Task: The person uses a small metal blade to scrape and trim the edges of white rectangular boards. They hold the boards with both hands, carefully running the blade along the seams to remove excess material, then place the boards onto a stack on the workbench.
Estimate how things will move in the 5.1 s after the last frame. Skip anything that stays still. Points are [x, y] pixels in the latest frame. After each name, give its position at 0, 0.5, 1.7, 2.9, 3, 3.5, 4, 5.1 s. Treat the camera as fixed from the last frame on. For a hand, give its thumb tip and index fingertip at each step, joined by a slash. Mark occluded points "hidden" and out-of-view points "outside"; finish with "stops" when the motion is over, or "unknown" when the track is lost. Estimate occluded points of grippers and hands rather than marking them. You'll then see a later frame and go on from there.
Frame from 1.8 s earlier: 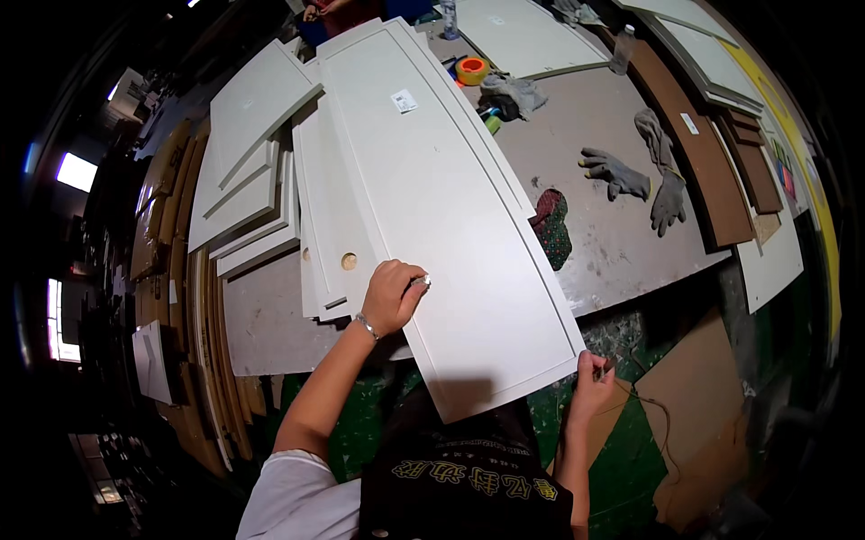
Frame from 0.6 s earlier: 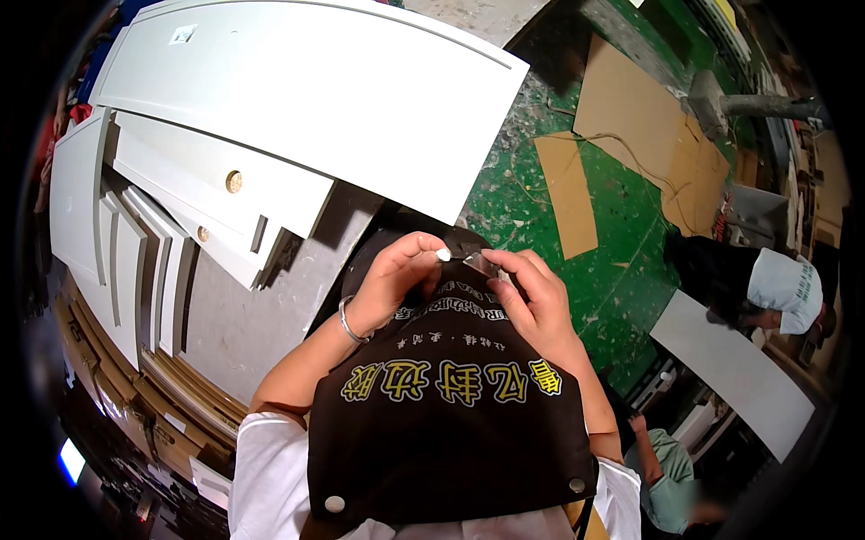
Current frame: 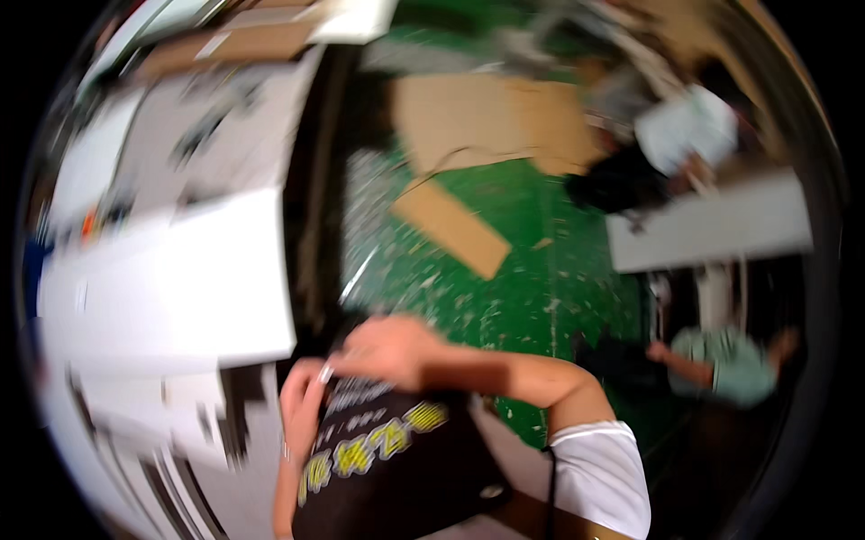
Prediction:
small metal blade with wrapped handle: hidden hidden [335, 264] [277, 267] [285, 272] [311, 291] [279, 299] [287, 308]
small white filler stick: [326, 373] hidden [317, 304] [314, 364] [314, 348] [319, 307] [327, 322] [313, 344]
left hand: [322, 375]/[329, 376] [324, 343]/[330, 349] [315, 306]/[327, 305] [320, 366]/[312, 361] [320, 351]/[314, 345] [326, 311]/[319, 305] [332, 328]/[330, 317] [322, 355]/[309, 341]
right hand: [361, 363]/[346, 359] [351, 351]/[357, 344] [339, 250]/[316, 247] [262, 256]/[266, 283] [271, 263]/[276, 287] [317, 271]/[303, 294] [291, 276]/[277, 302] [298, 293]/[289, 321]

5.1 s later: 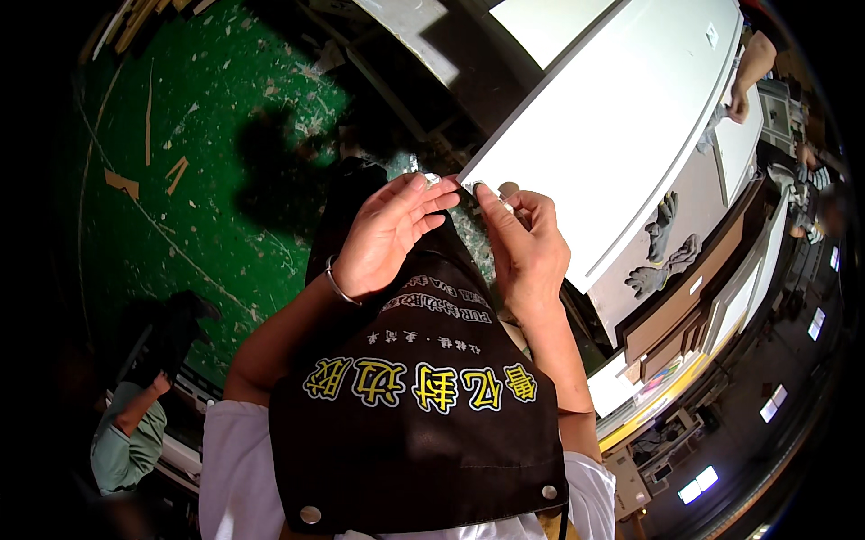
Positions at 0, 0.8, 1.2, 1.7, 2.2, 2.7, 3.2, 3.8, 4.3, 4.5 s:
small white filler stick: [431, 178] [431, 179] [431, 177] [431, 178] [431, 179] [430, 180] [430, 180] [430, 181] [434, 192] [442, 204]
left hand: [411, 178]/[438, 175] [412, 177]/[436, 178] [414, 177]/[437, 177] [413, 177]/[436, 177] [413, 178]/[437, 178] [413, 180]/[436, 181] [414, 181]/[436, 180] [413, 180]/[437, 178] [419, 194]/[436, 188] [431, 207]/[445, 201]
right hand: [495, 223]/[485, 192] [497, 216]/[489, 189] [500, 216]/[485, 188] [497, 213]/[493, 187] [504, 213]/[488, 186] [504, 215]/[488, 186] [500, 218]/[490, 188] [505, 216]/[490, 191] [495, 227]/[484, 203] [485, 235]/[475, 209]

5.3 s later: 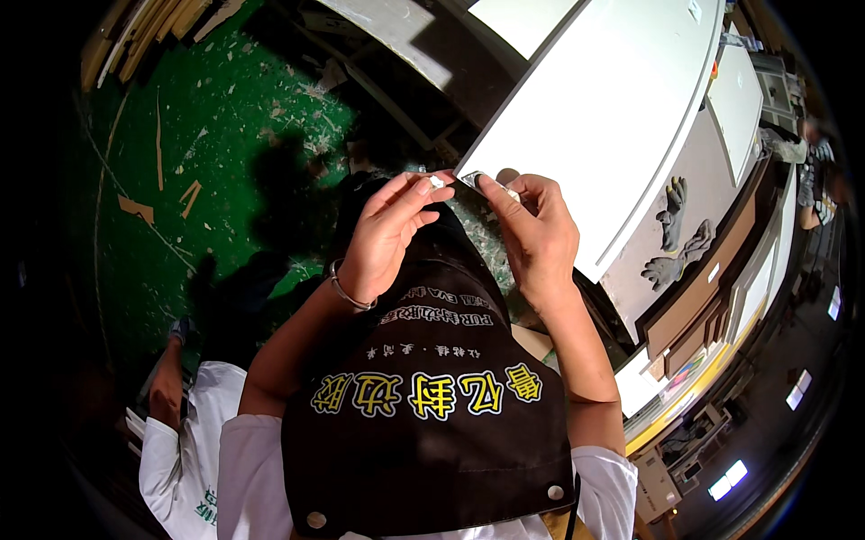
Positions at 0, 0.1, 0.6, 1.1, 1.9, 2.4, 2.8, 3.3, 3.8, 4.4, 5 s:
small metal blade with wrapped handle: [496, 186] [495, 186] [494, 186] [476, 203] [476, 208] [505, 202] [501, 210] [488, 220] [488, 231] [499, 190] [499, 185]
small white filler stick: [435, 181] [435, 180] [435, 175] [447, 203] [447, 210] [441, 174] [446, 180] [448, 209] [451, 227] [438, 181] [441, 181]
left hand: [417, 180]/[442, 175] [417, 180]/[442, 175] [417, 176]/[441, 175] [440, 213]/[451, 196] [436, 206]/[440, 218] [424, 173]/[440, 172] [433, 183]/[445, 175] [443, 219]/[451, 203] [449, 226]/[452, 232] [423, 179]/[442, 174] [425, 180]/[443, 175]
right hand: [508, 212]/[490, 179] [506, 210]/[488, 178] [508, 209]/[490, 180] [489, 226]/[483, 198] [500, 221]/[479, 194] [526, 199]/[498, 189] [519, 207]/[492, 197] [491, 236]/[482, 208] [498, 239]/[484, 216] [500, 210]/[495, 183] [507, 208]/[493, 182]

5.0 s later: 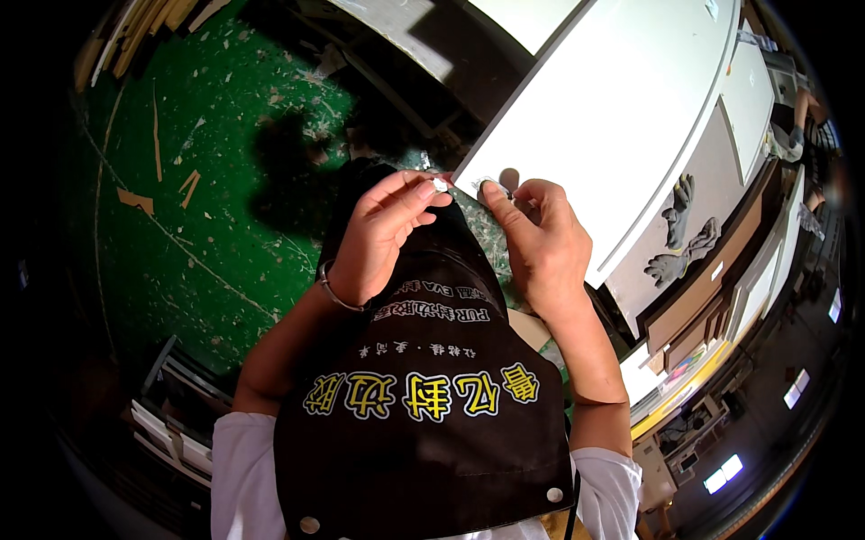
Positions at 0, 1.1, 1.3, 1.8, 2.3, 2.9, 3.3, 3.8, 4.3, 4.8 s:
small metal blade with wrapped handle: [500, 190] [495, 195] [491, 193] [478, 207] [473, 237] [496, 194] [495, 192] [490, 194] [487, 203] [478, 224]
small white filler stick: [439, 185] [441, 183] [441, 183] [438, 201] [441, 233] [426, 201] [428, 200] [431, 199] [434, 200] [440, 217]
left hand: [422, 185]/[442, 178] [424, 184]/[440, 178] [423, 185]/[441, 178] [426, 206]/[438, 197] [435, 234]/[439, 237] [412, 189]/[428, 210] [414, 188]/[433, 208] [419, 193]/[435, 204] [435, 208]/[439, 193] [441, 228]/[445, 215]
right hand: [509, 213]/[494, 188] [503, 223]/[492, 195] [506, 220]/[487, 189] [485, 229]/[478, 206] [478, 245]/[465, 227] [502, 219]/[492, 189] [506, 217]/[489, 188] [498, 221]/[489, 192] [501, 225]/[488, 199] [487, 241]/[474, 216]

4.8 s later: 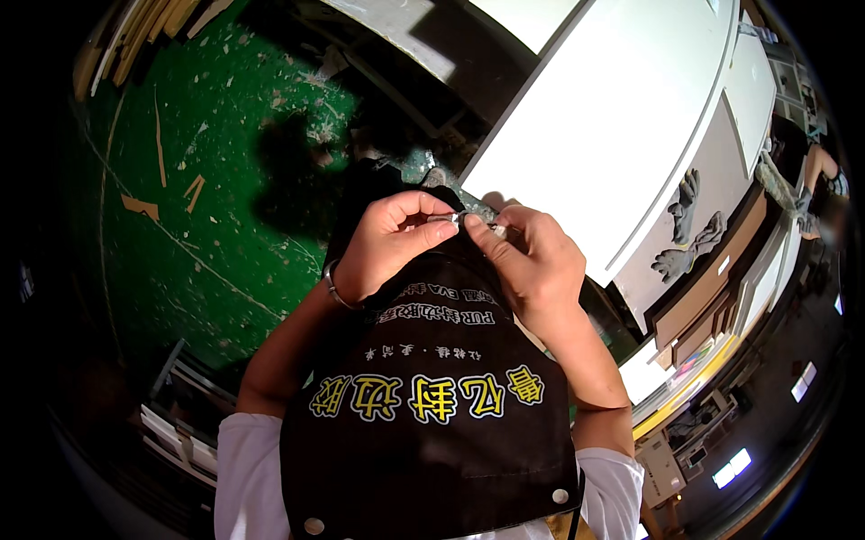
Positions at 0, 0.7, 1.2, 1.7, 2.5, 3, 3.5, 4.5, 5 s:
small metal blade with wrapped handle: [485, 225] [500, 196] [502, 197] [504, 202] [509, 195] [505, 191] [513, 191] [483, 242] [483, 256]
small white filler stick: [447, 219] [446, 222] [443, 201] [449, 203] [449, 236] [445, 216] [437, 208] [457, 231] [442, 247]
left hand: [448, 230]/[452, 217] [436, 220]/[445, 225] [429, 198]/[441, 205] [440, 208]/[451, 202] [439, 231]/[444, 236] [432, 211]/[440, 219] [423, 204]/[428, 214] [458, 243]/[464, 227] [447, 255]/[444, 246]
right hand: [495, 242]/[481, 218] [506, 221]/[493, 191] [510, 221]/[501, 198] [507, 229]/[499, 206] [519, 217]/[509, 187] [505, 210]/[501, 188] [510, 207]/[510, 188] [499, 263]/[491, 237] [497, 275]/[477, 248]

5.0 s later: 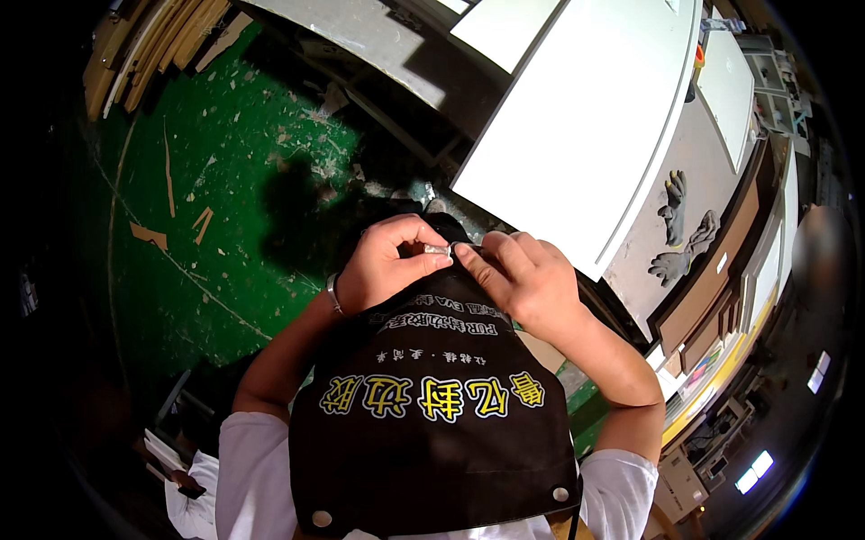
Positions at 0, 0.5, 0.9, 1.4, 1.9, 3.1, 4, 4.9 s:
small metal blade with wrapped handle: [476, 252] [477, 242] [498, 229] [504, 204] [482, 211] [474, 240] [467, 239] [471, 261]
small white filler stick: [439, 250] [442, 233] [457, 221] [426, 163] [429, 190] [419, 217] stops
left hand: [444, 257]/[441, 249] [441, 241]/[447, 237] [459, 229]/[461, 221] [422, 167]/[430, 161] [430, 198]/[435, 177] [422, 225]/[428, 202] [427, 234]/[422, 213] [415, 225]/[416, 214]
right hand: [490, 271]/[470, 244] [497, 266]/[472, 234] [511, 255]/[493, 219] [517, 213]/[501, 193] [498, 228]/[484, 205] [478, 268]/[469, 234] [499, 264]/[485, 246] [499, 275]/[485, 264]

